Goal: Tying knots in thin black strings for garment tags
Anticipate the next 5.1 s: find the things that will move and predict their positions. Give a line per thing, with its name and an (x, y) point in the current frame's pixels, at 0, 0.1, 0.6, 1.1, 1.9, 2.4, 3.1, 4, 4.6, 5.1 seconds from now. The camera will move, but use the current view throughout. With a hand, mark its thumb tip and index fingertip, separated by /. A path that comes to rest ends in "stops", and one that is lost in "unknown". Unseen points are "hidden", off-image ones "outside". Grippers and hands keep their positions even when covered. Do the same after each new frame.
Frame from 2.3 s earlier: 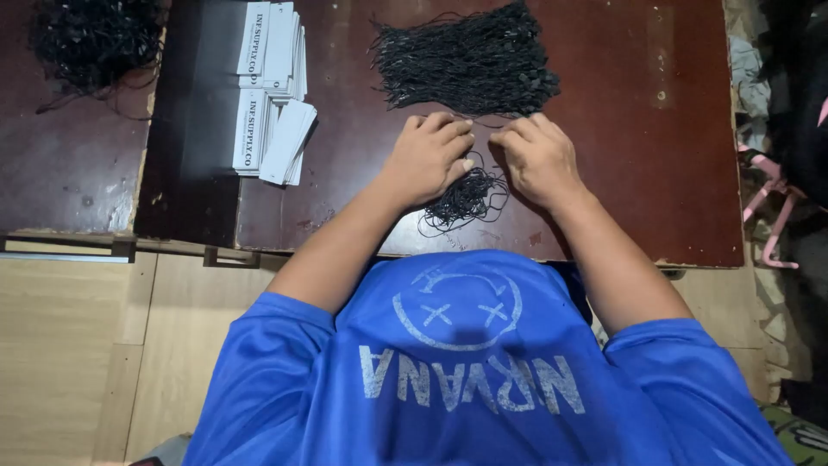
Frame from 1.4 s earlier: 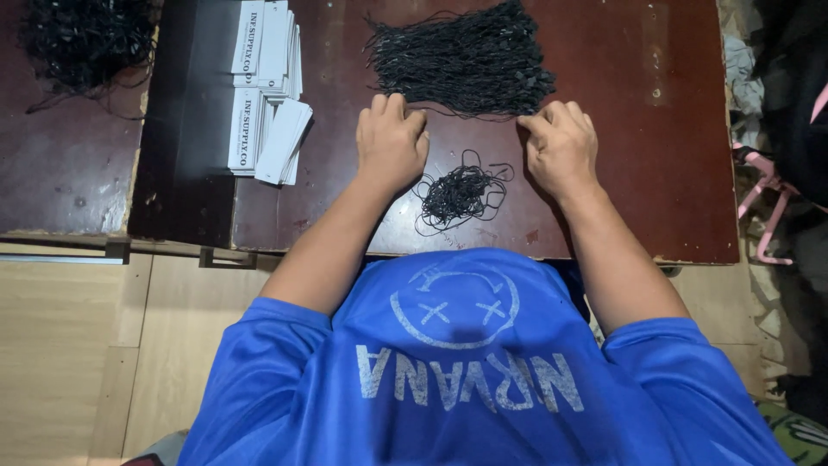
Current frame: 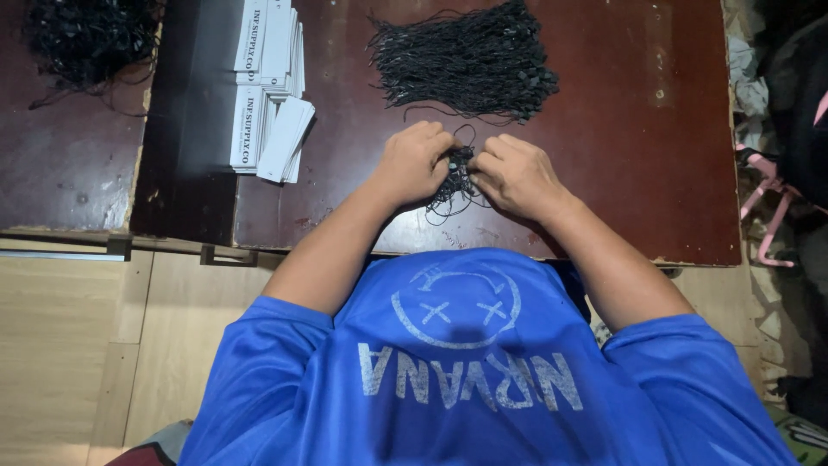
small tangled clump of black strings: (454, 179) (455, 179) (463, 180) (462, 188) (450, 188) (450, 186) (442, 183) (445, 181) (446, 182) (434, 180)
left hand: (448, 157)/(446, 155) (446, 159)/(441, 157) (483, 192)/(466, 163) (475, 178)/(466, 172) (456, 157)/(460, 152) (458, 153)/(455, 151) (445, 138)/(438, 135) (439, 151)/(444, 146) (458, 149)/(457, 148) (439, 136)/(427, 155)
right hand: (470, 176)/(483, 170) (473, 169)/(485, 170) (503, 143)/(494, 136) (499, 143)/(492, 139) (508, 137)/(502, 130) (512, 133)/(506, 127) (512, 125)/(507, 120) (527, 119)/(522, 114) (530, 120)/(525, 115) (536, 118)/(533, 116)

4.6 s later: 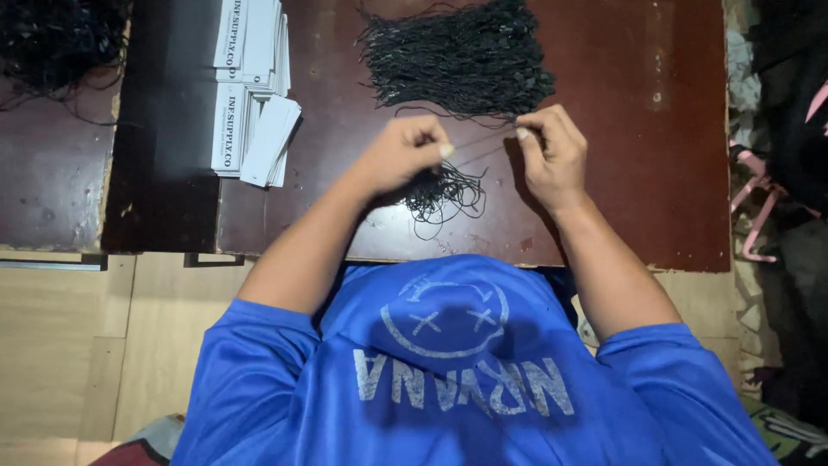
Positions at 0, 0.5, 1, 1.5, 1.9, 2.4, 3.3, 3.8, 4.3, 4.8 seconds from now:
small tangled clump of black strings: (437, 188) (425, 186) (443, 200) (425, 178) (423, 178) (444, 197) (418, 179) (409, 170) (429, 177) (437, 175)
left hand: (450, 155)/(449, 154) (431, 142)/(418, 160) (463, 178)/(456, 173) (406, 119)/(397, 122) (410, 110)/(407, 121) (468, 176)/(459, 172) (409, 145)/(420, 127) (400, 129)/(410, 109) (445, 152)/(450, 139) (444, 142)/(440, 143)
right hand: (525, 126)/(519, 121) (530, 125)/(527, 123) (510, 135)/(507, 131) (519, 126)/(515, 124) (527, 125)/(524, 126) (477, 147)/(475, 148) (541, 117)/(538, 117) (538, 123)/(535, 125) (474, 161)/(472, 130) (481, 151)/(480, 163)

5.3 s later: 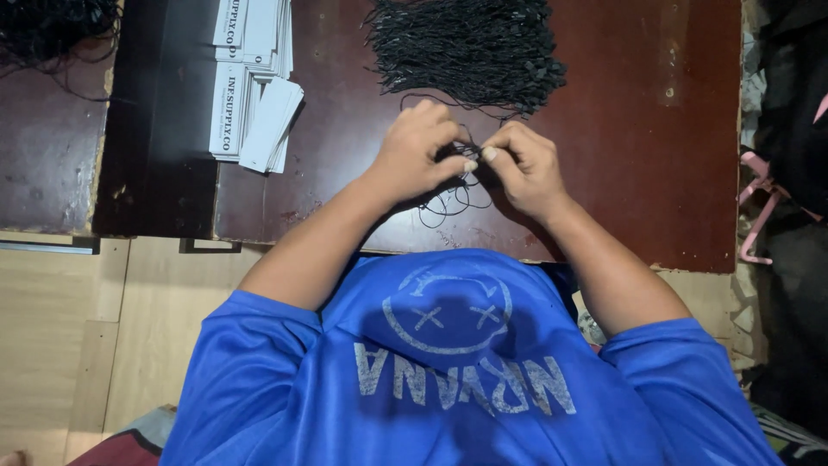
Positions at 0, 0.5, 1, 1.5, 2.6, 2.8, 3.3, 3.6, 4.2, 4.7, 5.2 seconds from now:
left hand: (478, 161)/(460, 145) (456, 133)/(455, 136) (476, 160)/(468, 153) (443, 131)/(449, 127) (470, 156)/(468, 150) (472, 161)/(467, 154) (478, 166)/(472, 155) (462, 143)/(459, 140) (471, 151)/(465, 148) (470, 146)/(465, 147) (474, 154)/(476, 134)
right hand: (488, 145)/(484, 155) (476, 161)/(477, 171) (483, 153)/(481, 160) (514, 128)/(508, 139) (488, 147)/(489, 152) (483, 150)/(486, 152) (485, 149)/(487, 153) (485, 150)/(489, 153) (494, 143)/(495, 143) (493, 140)/(493, 147) (497, 143)/(494, 155)

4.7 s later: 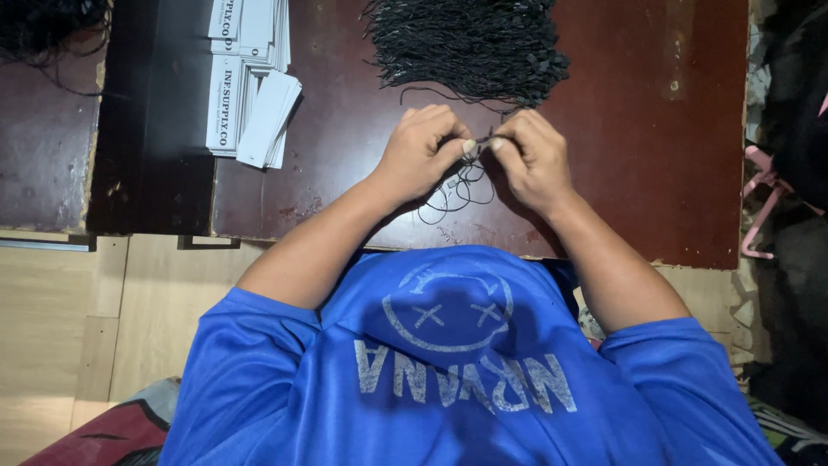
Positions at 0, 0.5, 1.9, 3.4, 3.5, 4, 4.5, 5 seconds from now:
small tangled clump of black strings: (457, 173) (456, 176) (458, 180) (458, 171) (456, 174) (450, 169) (456, 164) (461, 156)
left hand: (472, 141)/(467, 141) (475, 149)/(477, 129) (485, 155)/(464, 147) (470, 139)/(461, 142) (474, 145)/(464, 144) (461, 133)/(452, 137) (465, 137)/(465, 144) (449, 124)/(452, 130)
right hand: (495, 135)/(495, 142) (498, 137)/(496, 150) (490, 144)/(489, 156) (490, 147)/(489, 154) (485, 149)/(485, 156) (505, 134)/(504, 140) (482, 142)/(483, 140) (514, 125)/(512, 137)

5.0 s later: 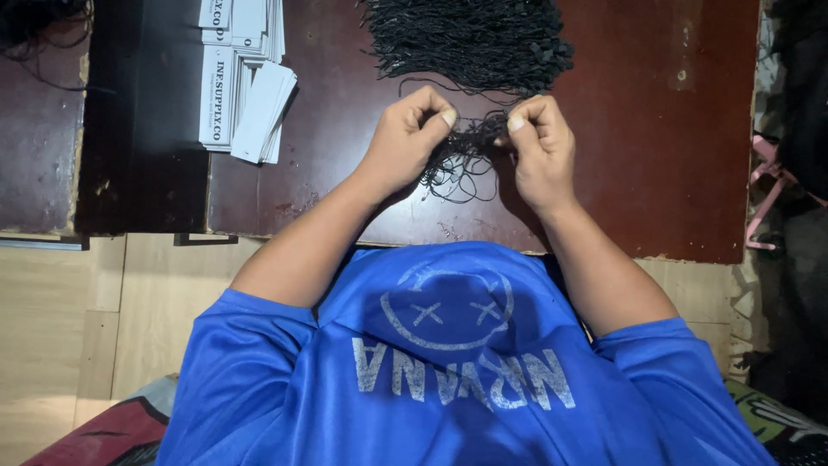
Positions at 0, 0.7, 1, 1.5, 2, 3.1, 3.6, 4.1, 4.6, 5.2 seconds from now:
small tangled clump of black strings: (461, 149) (460, 156) (460, 157) (450, 156) (457, 161) (459, 159) (454, 179) (448, 166) (448, 176) (448, 176)
left hand: (449, 116)/(452, 122) (463, 134)/(468, 137) (465, 139)/(469, 145) (447, 112)/(439, 123) (460, 140)/(455, 148) (480, 189)/(475, 127) (477, 160)/(469, 163) (436, 128)/(432, 146) (465, 145)/(453, 84) (491, 170)/(496, 95)
right hand: (516, 117)/(514, 129) (482, 141)/(486, 132) (489, 135)/(492, 148) (516, 120)/(522, 111) (475, 149)/(472, 114) (518, 123)/(505, 123) (497, 122)/(487, 112) (552, 105)/(537, 106) (574, 107)/(555, 83) (501, 96)/(489, 76)

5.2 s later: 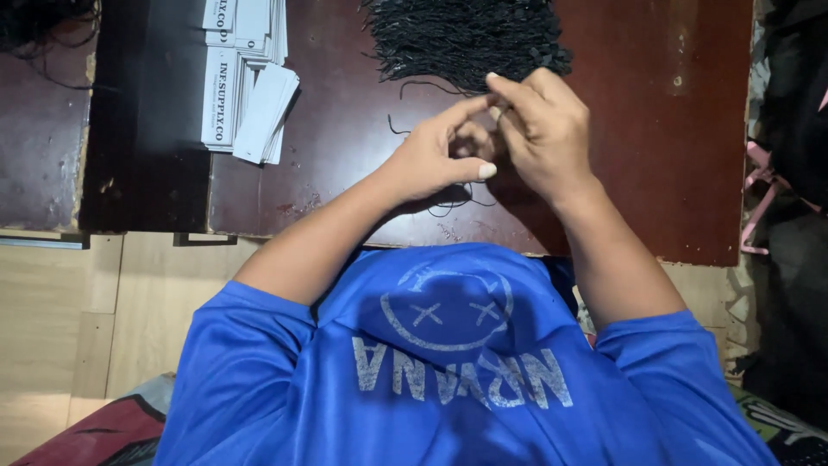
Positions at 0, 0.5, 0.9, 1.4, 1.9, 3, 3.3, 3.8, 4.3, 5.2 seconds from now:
small tangled clump of black strings: (452, 192) (452, 192) (452, 192) (452, 192) (452, 192) (452, 192) (452, 192) (452, 192) (452, 192) (471, 173)
single black tag string: (494, 128) (488, 115) (482, 109) (475, 100) (474, 117) (479, 117) (475, 109) (480, 107) (480, 97) hidden
left hand: (492, 172)/(497, 98) (482, 134)/(476, 76) (434, 93)/(427, 107) (421, 93)/(412, 100) (460, 111)/(454, 117) (422, 117)/(425, 114) (419, 107)/(408, 106) (452, 130)/(440, 112) (456, 130)/(449, 106) (462, 162)/(462, 132)
right hand: (502, 99)/(491, 79) (495, 108)/(496, 110) (536, 91)/(527, 92) (526, 112)/(530, 119) (494, 121)/(487, 124) (542, 122)/(522, 132) (540, 117)/(518, 118) (549, 116)/(535, 119) (533, 115)/(519, 107) (492, 137)/(498, 136)

